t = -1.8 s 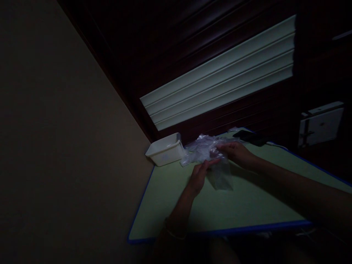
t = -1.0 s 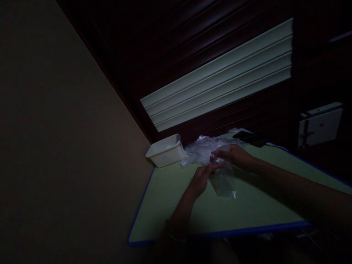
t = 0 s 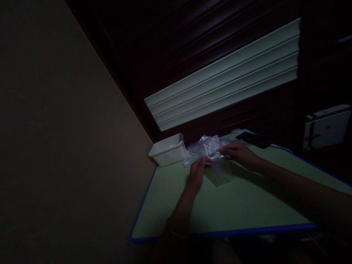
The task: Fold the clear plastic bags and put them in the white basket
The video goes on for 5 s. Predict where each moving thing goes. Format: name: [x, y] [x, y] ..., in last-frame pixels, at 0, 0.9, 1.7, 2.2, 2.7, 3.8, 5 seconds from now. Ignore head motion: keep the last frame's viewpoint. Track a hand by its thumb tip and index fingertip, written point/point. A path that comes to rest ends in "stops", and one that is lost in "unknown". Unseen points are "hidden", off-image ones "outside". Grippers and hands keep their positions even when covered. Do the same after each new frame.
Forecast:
clear plastic bag: [217, 161] [215, 166] [217, 167] [221, 169] [219, 166] [214, 169] [211, 170]
left hand: [203, 157]/[212, 160] [205, 158]/[206, 157] [209, 159]/[210, 158] [208, 161]/[209, 159] [211, 161]/[210, 158] [208, 159]/[208, 159] [200, 155]/[201, 155]
right hand: [219, 150]/[218, 154] [218, 156]/[219, 160] [217, 156]/[218, 161] [219, 155]/[216, 156] [225, 156]/[218, 159] [216, 163]/[219, 168] [216, 168]/[220, 174]

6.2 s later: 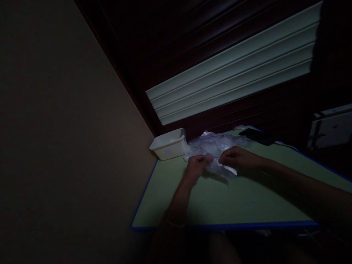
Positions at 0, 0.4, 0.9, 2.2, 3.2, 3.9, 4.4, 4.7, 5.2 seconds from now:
clear plastic bag: [220, 169] [216, 157] [215, 158] [211, 155] [211, 149] [228, 167] [239, 197] [234, 184] [225, 169]
left hand: [212, 157]/[212, 161] [209, 153]/[210, 156] [207, 153]/[207, 151] [205, 152]/[204, 152] [215, 160]/[216, 163] [220, 170]/[218, 174] [229, 195]/[222, 195] [220, 180]/[215, 182] [213, 159]/[216, 160]
right hand: [219, 161]/[223, 167] [216, 156]/[219, 157] [219, 157]/[220, 157] unknown

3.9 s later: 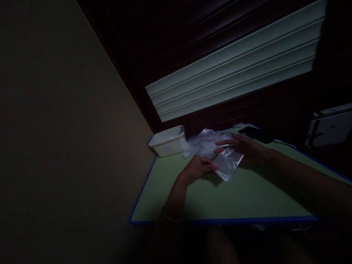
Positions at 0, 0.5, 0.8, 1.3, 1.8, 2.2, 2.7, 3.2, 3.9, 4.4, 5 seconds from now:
clear plastic bag: [227, 164] [237, 193] [232, 180] [223, 166] [223, 169] [226, 171] [225, 162] [224, 169] [216, 158] [217, 162] [218, 159]
left hand: [218, 167]/[217, 171] [227, 191]/[220, 191] [219, 177]/[213, 179] [212, 156]/[215, 157] [217, 158]/[220, 160] [219, 160]/[222, 162] [217, 159]/[220, 161] [214, 158]/[216, 163] [215, 155]/[217, 158] [216, 156]/[217, 159] [210, 152]/[210, 152]
right hand: [228, 137]/[217, 146] [225, 183]/[234, 189] [225, 172]/[231, 178] [220, 158]/[222, 163] [215, 154]/[215, 158] [216, 156]/[216, 159] [220, 147]/[219, 150] [218, 152]/[218, 157] [219, 146]/[213, 141] [221, 149]/[210, 147] [223, 142]/[210, 147]

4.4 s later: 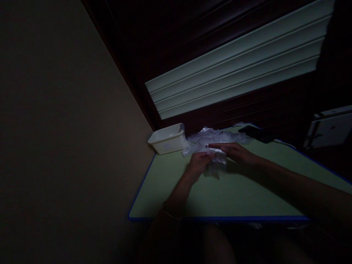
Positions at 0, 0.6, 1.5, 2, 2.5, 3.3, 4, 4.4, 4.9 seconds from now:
clear plastic bag: [216, 161] [218, 158] [219, 165] [222, 159] [225, 152] [223, 155] [218, 167] [219, 166] [221, 159]
left hand: [215, 154]/[216, 157] [210, 150]/[209, 151] [215, 154]/[225, 162] [216, 154]/[229, 165] [218, 160]/[231, 171] [197, 147]/[213, 155] [215, 155]/[226, 160] [220, 159]/[229, 162] [224, 163]/[233, 166]
right hand: [221, 148]/[210, 145] [223, 141]/[209, 145] [223, 138]/[207, 152] [230, 130]/[212, 144] [237, 125]/[217, 137] [232, 131]/[214, 142] [223, 145]/[208, 153] [224, 143]/[208, 152] [228, 134]/[210, 147]

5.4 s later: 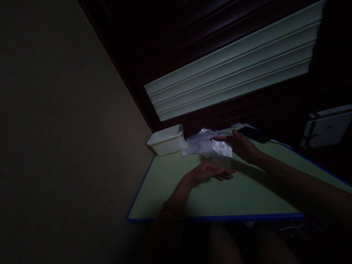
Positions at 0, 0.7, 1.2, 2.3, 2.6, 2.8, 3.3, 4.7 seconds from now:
clear plastic bag: [222, 153] [220, 160] [214, 153] [213, 152] [215, 155] [215, 157] [213, 158] [212, 162]
left hand: [225, 170]/[236, 174] [216, 156]/[218, 162] [210, 151]/[212, 155] [209, 152]/[208, 153] [207, 153]/[207, 149] [204, 151]/[207, 150] [208, 153]/[206, 153] [210, 153]/[209, 152]
right hand: [233, 127]/[214, 139] [224, 137]/[210, 148] [219, 145]/[213, 139] [217, 151]/[217, 153] [218, 150]/[215, 151] [220, 150]/[214, 152] [220, 147]/[212, 145] [215, 153]/[217, 157]

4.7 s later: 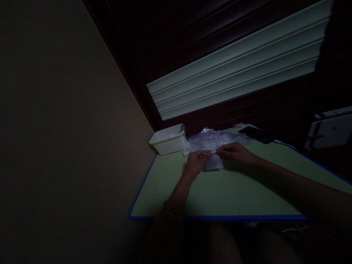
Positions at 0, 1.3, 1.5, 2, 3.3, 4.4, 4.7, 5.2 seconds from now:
clear plastic bag: [214, 161] [210, 153] [209, 150] [211, 151] [219, 161] [218, 158] stops
left hand: [212, 153]/[211, 151] [205, 149]/[206, 150] [203, 148]/[205, 148] [206, 148]/[207, 149] [211, 154]/[225, 165] [218, 161]/[229, 169] [218, 161]/[231, 169] [213, 161]/[226, 168]
right hand: [217, 152]/[219, 157] [218, 153]/[209, 141] [216, 157]/[210, 140] [217, 156]/[211, 139] [227, 143]/[208, 153] [227, 144]/[209, 152] [227, 143]/[210, 151] [228, 140]/[210, 149]

